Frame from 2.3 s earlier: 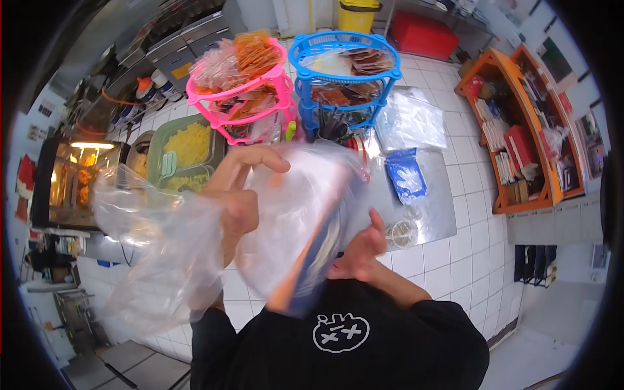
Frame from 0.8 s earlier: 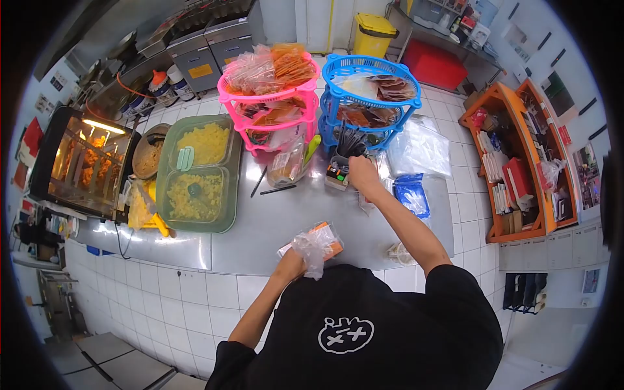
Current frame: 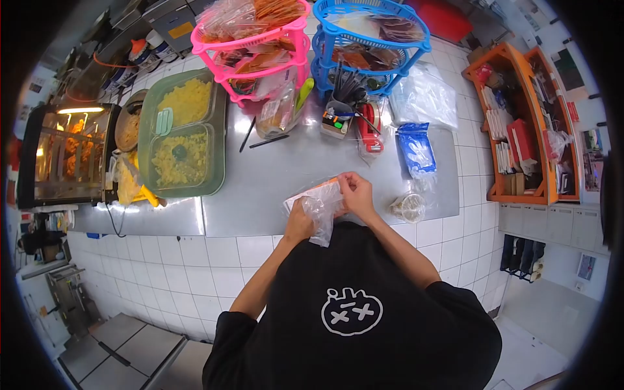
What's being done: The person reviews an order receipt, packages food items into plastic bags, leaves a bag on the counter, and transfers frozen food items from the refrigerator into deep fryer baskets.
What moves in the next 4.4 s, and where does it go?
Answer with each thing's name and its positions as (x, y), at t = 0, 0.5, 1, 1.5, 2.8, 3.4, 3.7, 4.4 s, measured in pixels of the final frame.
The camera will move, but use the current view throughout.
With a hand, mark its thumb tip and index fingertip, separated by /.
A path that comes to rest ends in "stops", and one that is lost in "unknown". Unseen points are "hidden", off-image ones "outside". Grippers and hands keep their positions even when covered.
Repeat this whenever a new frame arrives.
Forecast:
orange and white food box in clear plastic bag: (317, 200) (319, 197) (331, 194) stops
left hand: (318, 219)/(321, 206) (319, 214)/(319, 201) (319, 199)/(312, 200) stops
right hand: (339, 177)/(340, 178) (333, 205)/(330, 199) (324, 209)/(324, 205) (326, 206)/(326, 204) (327, 203)/(326, 202) (326, 204)/(326, 203) stops

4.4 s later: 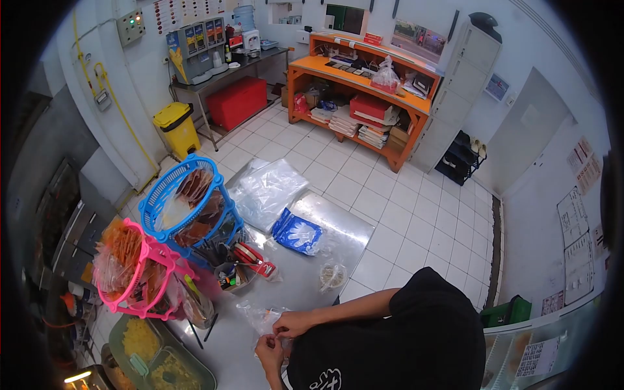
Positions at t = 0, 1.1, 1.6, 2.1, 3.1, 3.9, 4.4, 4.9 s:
left hand: (277, 338)/(275, 339) (270, 329)/(268, 336) (240, 322)/(235, 315) (244, 332)/(235, 323) (250, 319)/(245, 314) (237, 334)/(231, 331) (221, 336)/(220, 336) (332, 268)/(331, 267)
right hand: (281, 337)/(279, 336) (300, 350)/(298, 346) (294, 349)/(292, 346) (300, 340)/(296, 339) (331, 299)/(327, 301) (324, 271)/(324, 272) (314, 269)/(313, 271) (342, 264)/(339, 262)

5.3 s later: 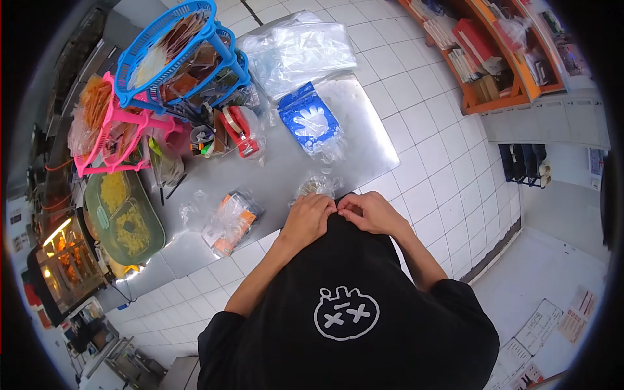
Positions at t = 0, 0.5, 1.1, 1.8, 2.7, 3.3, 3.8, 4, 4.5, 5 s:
orange and white food box in clear plastic bag: (230, 223) (230, 223) (230, 223) (230, 223) (230, 223) (230, 223) (230, 220) (229, 220) (228, 224) (263, 183)
left hand: (332, 208)/(330, 207) (295, 197)/(290, 185) (313, 202)/(312, 198) (320, 197)/(318, 191) (298, 200)/(292, 197) (187, 214)/(192, 215) (171, 216)/(181, 212) (184, 204)/(179, 205) (210, 216)/(205, 219) (246, 207)/(250, 207)
right hand: (345, 213)/(344, 209) (357, 173)/(357, 172) (332, 187)/(333, 187) (330, 191)/(331, 190) (321, 196)/(315, 197) (319, 195)/(316, 198) (317, 198)/(316, 201) (317, 197)/(315, 200) (318, 196)/(316, 199) (309, 179)/(307, 183)

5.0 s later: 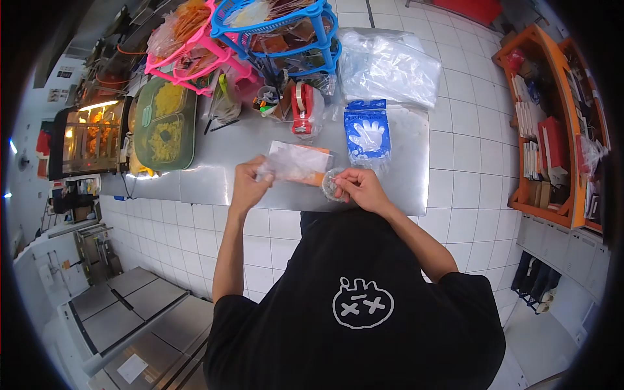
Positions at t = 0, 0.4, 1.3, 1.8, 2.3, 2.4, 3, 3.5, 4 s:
orange and white food box in clear plastic bag: (298, 164) (313, 177) (299, 175) stops
small round cup in clear plastic bag: (334, 184) (339, 191) (336, 194) (336, 188) (340, 192) (340, 194) (338, 196) stops
left hand: (271, 174)/(275, 177) (299, 175)/(313, 160) (320, 187)/(318, 188) (320, 182)/(316, 177) (331, 179)/(328, 175) (331, 178)/(329, 175) (330, 182)/(332, 180) (328, 184)/(330, 182) (329, 188)/(331, 184)
right hand: (337, 181)/(334, 184) (338, 185)/(335, 187) (344, 198)/(333, 183) (344, 190)/(337, 175) (344, 189)/(338, 182) (343, 189)/(339, 185) (339, 185)/(337, 188) (339, 189)/(339, 192) (339, 192)/(339, 195)

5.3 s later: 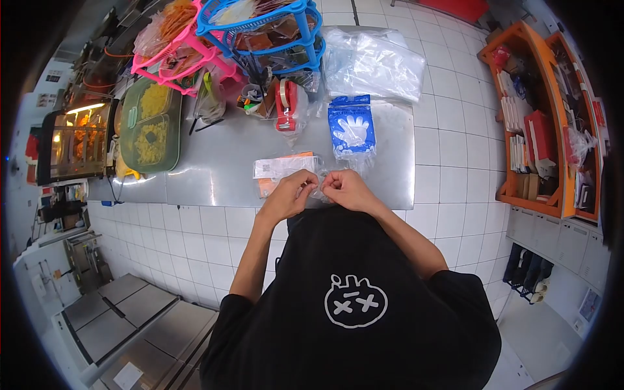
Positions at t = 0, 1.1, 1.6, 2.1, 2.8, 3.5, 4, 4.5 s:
orange and white food box in clear plastic bag: (283, 173) (280, 167) (318, 198) (519, 244) (586, 212) (586, 204) hidden hidden
small round cup in clear plastic bag: (319, 192) (321, 188) (334, 205) (527, 247) (591, 210) hidden hidden hidden
left hand: (312, 187)/(315, 183) (306, 188)/(316, 184) (339, 205)/(334, 199) (530, 255)/(525, 242) (595, 211)/(593, 211) (579, 218)/(578, 216) (443, 296)/(439, 293) (385, 305)/(387, 301)
right hand: (324, 190)/(326, 192) (319, 193)/(322, 193) (344, 203)/(346, 201) (527, 251)/(533, 243) (497, 281)/(494, 282) (482, 269)/(477, 267) (559, 346)/(554, 349) outside

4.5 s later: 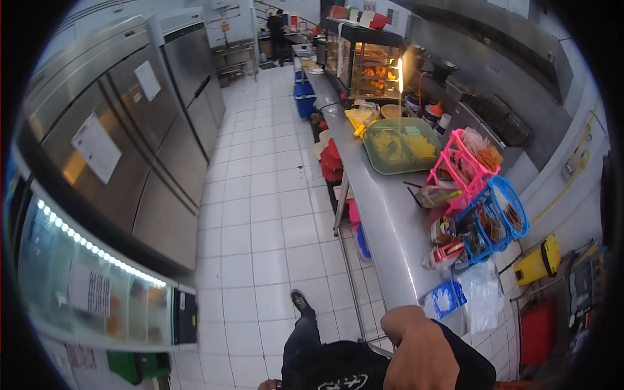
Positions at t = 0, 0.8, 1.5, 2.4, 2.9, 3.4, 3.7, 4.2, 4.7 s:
long white order receipt strip: (352, 66) (352, 66) (373, 75) (365, 100) (360, 105) (367, 111) (368, 115) (372, 112) (375, 106)
left hand: (279, 380)/(281, 381) (269, 180)/(269, 184) (312, 52)/(315, 51) (314, 54)/(315, 55) (305, 60)/(306, 61) (304, 61)/(305, 63) (297, 69)/(299, 71) (295, 70)/(299, 71) (305, 60)/(306, 62)
right hand: outside (299, 60)/(296, 64) (338, 22)/(339, 20) (336, 25)/(339, 23) (331, 24)/(333, 21) (319, 48)/(320, 50) (320, 48)/(322, 51) (320, 45)/(322, 48) (316, 48)/(321, 51)

